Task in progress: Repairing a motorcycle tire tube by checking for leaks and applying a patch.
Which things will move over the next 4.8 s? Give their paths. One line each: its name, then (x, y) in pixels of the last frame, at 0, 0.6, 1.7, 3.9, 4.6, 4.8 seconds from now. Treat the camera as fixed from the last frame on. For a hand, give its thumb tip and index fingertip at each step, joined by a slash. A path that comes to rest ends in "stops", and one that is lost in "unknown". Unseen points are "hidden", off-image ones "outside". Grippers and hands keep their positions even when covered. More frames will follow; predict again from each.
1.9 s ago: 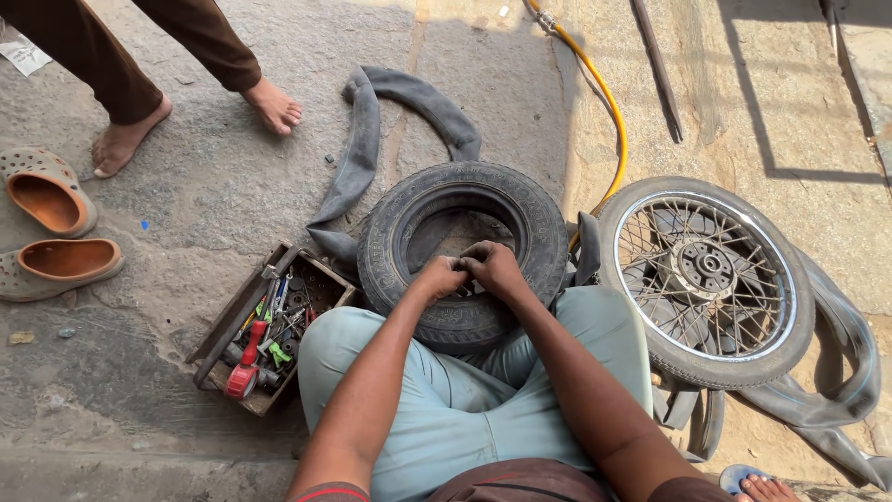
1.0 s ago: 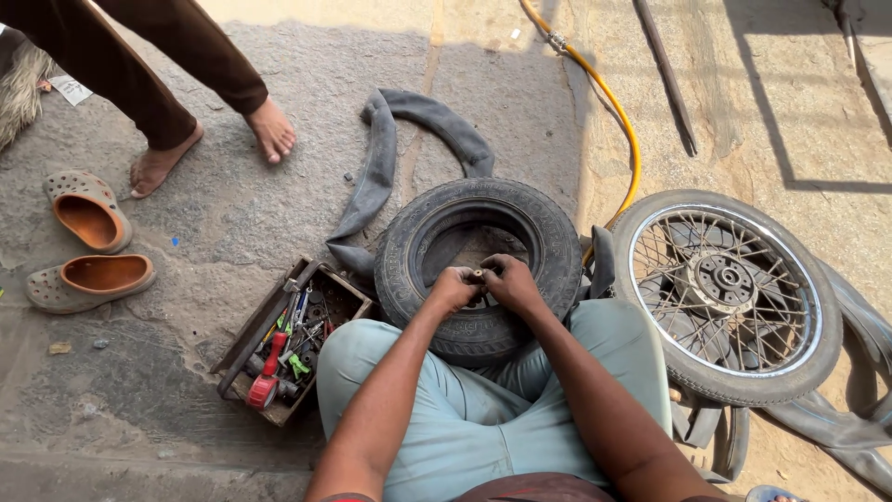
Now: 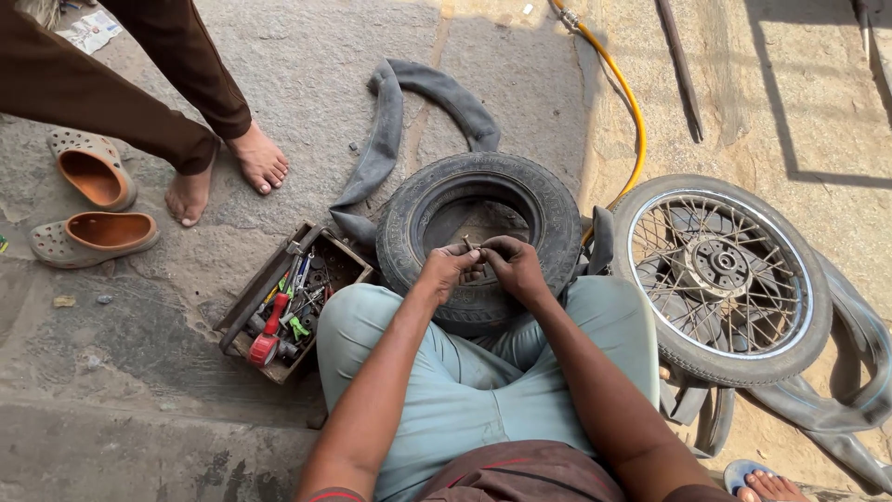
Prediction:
small black tire: (478, 243) (478, 243) (478, 243) (515, 197) (540, 207) (540, 205)
small metal valve tool: (470, 247) (445, 241) (291, 370) hidden hidden hidden
left hand: (474, 248)/(477, 248) (448, 246)/(456, 240) (299, 375)/(300, 372) unknown
right hand: (483, 250)/(482, 246) (499, 232)/(494, 226) (478, 258)/(475, 252) (486, 260)/(504, 230) (574, 178)/(538, 165) (554, 187)/(527, 177)

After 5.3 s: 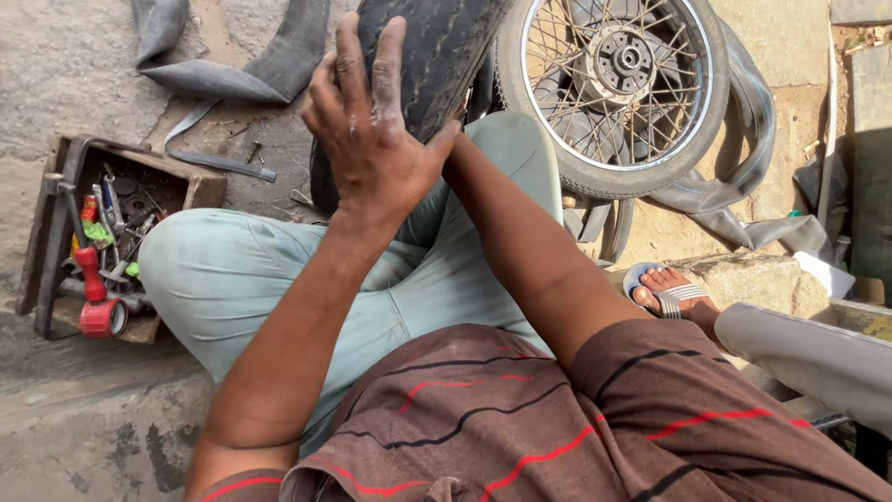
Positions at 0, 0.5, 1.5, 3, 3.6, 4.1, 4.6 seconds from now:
small black tire: (411, 77) (389, 94) (371, 111) (369, 123) (347, 121) (340, 124) (285, 138)
patched black inner tube: hidden hidden (501, 91) hidden (596, 82) (549, 121) (513, 128)
left hand: (454, 126)/(395, 34) (428, 125)/(359, 37) (394, 118)/(325, 30) (366, 95)/(304, 50) (349, 111)/(267, 34) (348, 114)/(258, 48) (172, 106)/(137, 85)
right hand: (384, 76)/(365, 50) (452, 16)/(420, 10) (526, 58)/(507, 51) unknown

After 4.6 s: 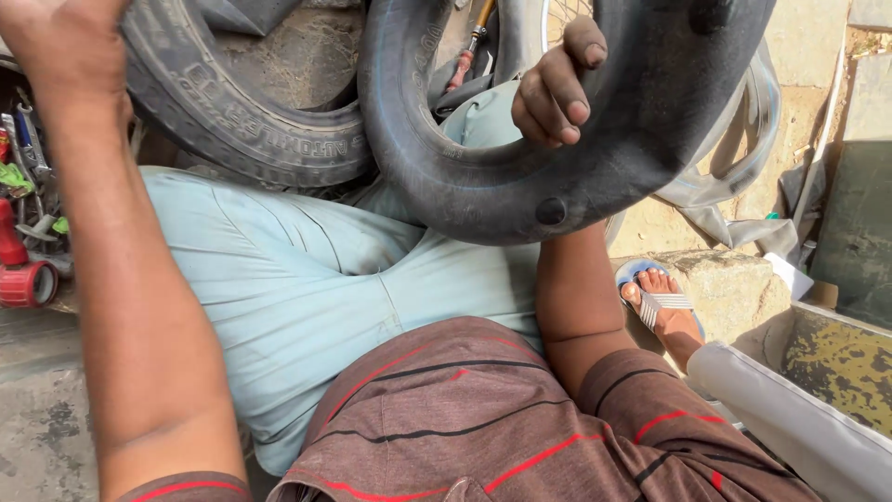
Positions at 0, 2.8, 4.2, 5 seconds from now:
small black tire: (265, 70) (272, 6) stops
patched black inner tube: (557, 105) (260, 34) (288, 35) (336, 7)
spoked motorcycle wheel: (557, 28) (752, 85) (722, 28) (722, 28)
left hand: (121, 6)/outside outside unknown
right hand: (613, 85)/(617, 89) (831, 135)/(798, 142) (306, 26)/(291, 15) outside

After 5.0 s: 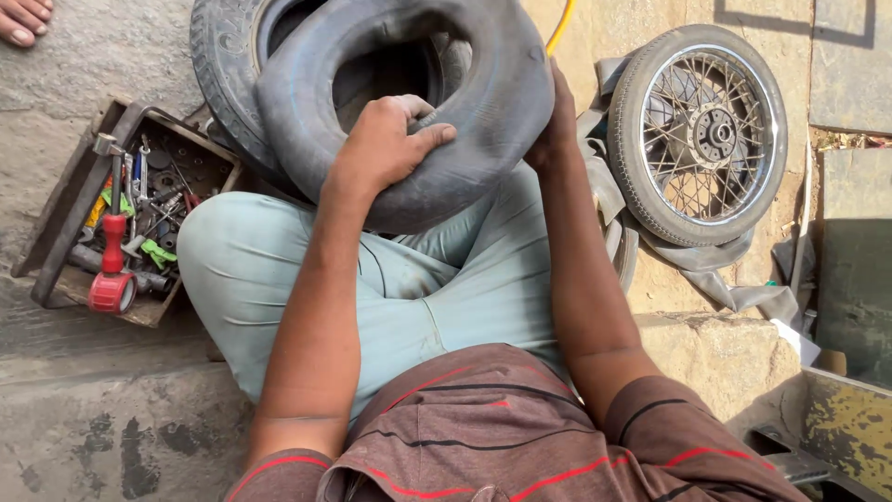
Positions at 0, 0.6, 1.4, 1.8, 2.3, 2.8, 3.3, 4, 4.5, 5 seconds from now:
patched black inner tube: (407, 98) (407, 122) (363, 116) (377, 104) (373, 93) (371, 107) (360, 96) (366, 110) (367, 88) (340, 77)
left hand: (458, 147)/(444, 121) (279, 92)/(243, 94) (223, 59)/(204, 59) (257, 105)/(271, 126) (243, 97)/(244, 116) (242, 86)/(228, 92) (184, 111)/(196, 105) (201, 89)/(199, 65) (241, 92)/(216, 80) (136, 59)/(189, 44)
right hand: (559, 53)/(530, 50) (529, 106)/(512, 106) (499, 110)/(484, 110) (542, 86)/(513, 71) (519, 123)/(495, 108) (493, 135)/(496, 98) (516, 83)/(497, 75) (532, 93)/(523, 79) (485, 93)/(491, 75) (402, 88)/(365, 78)

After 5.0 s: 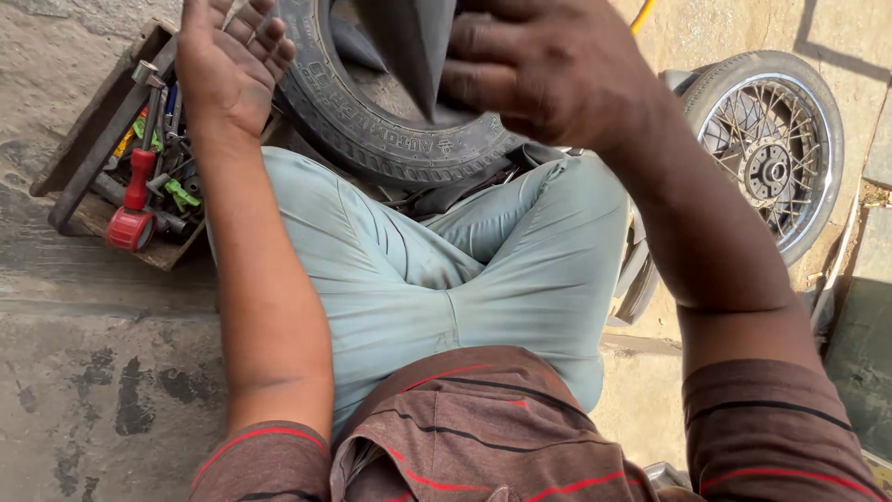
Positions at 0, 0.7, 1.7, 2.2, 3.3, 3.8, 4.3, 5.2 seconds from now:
small black tire: (411, 77) (411, 77) (411, 77) (411, 77) (411, 77) (374, 25) outside outside
patched black inner tube: (411, 49) (405, 77) (402, 91) (423, 75) (462, 26) outside outside outside
left hand: outside (307, 76)/(272, 11) (314, 53)/(310, 47) (361, 70)/(363, 59) (424, 35)/(429, 44) unknown
right hand: (471, 72)/(439, 55) (376, 193)/(377, 129) (378, 210)/(378, 151) (444, 176)/(438, 152) (427, 64)/(431, 66) outside/(445, 12) outside outside

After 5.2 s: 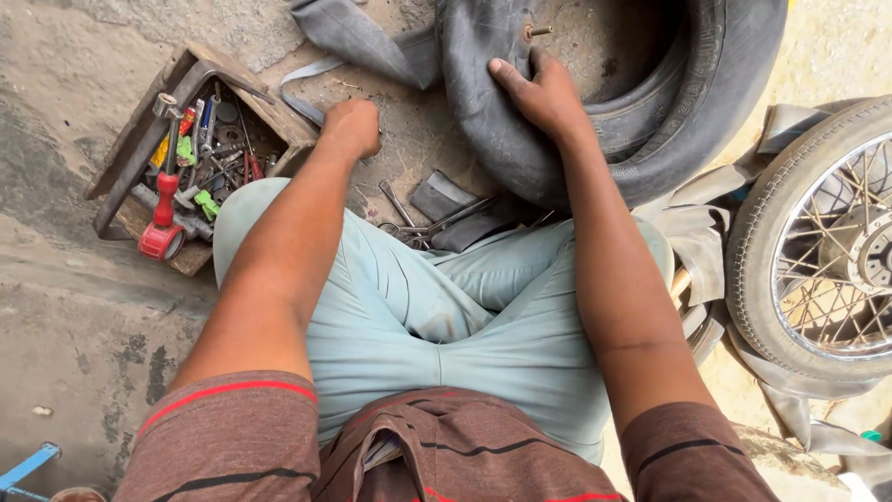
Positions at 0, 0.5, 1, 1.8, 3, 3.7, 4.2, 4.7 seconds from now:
small black tire: (592, 63) (569, 49) (494, 108) (452, 118) stops
patched black inner tube: (613, 77) (589, 77) (522, 126) (494, 134) stops
small metal valve tool: (379, 132) (347, 73) (458, 131) (498, 144) (475, 133) (465, 142) stops
left hand: (365, 139)/(363, 129) (361, 80)/(357, 86) (463, 133)/(458, 127) (471, 158)/(470, 153) (455, 147)/(457, 142) (448, 151)/(456, 145) (455, 152)/(462, 144) (462, 152)/(467, 141)
right hand: (495, 64)/(522, 50) (481, 133)/(506, 104) (464, 218)/(477, 165) (508, 130)/(503, 121) (478, 133)/(476, 114) (470, 142)/(461, 128) (463, 144)/(468, 119) (465, 143)/(469, 125)

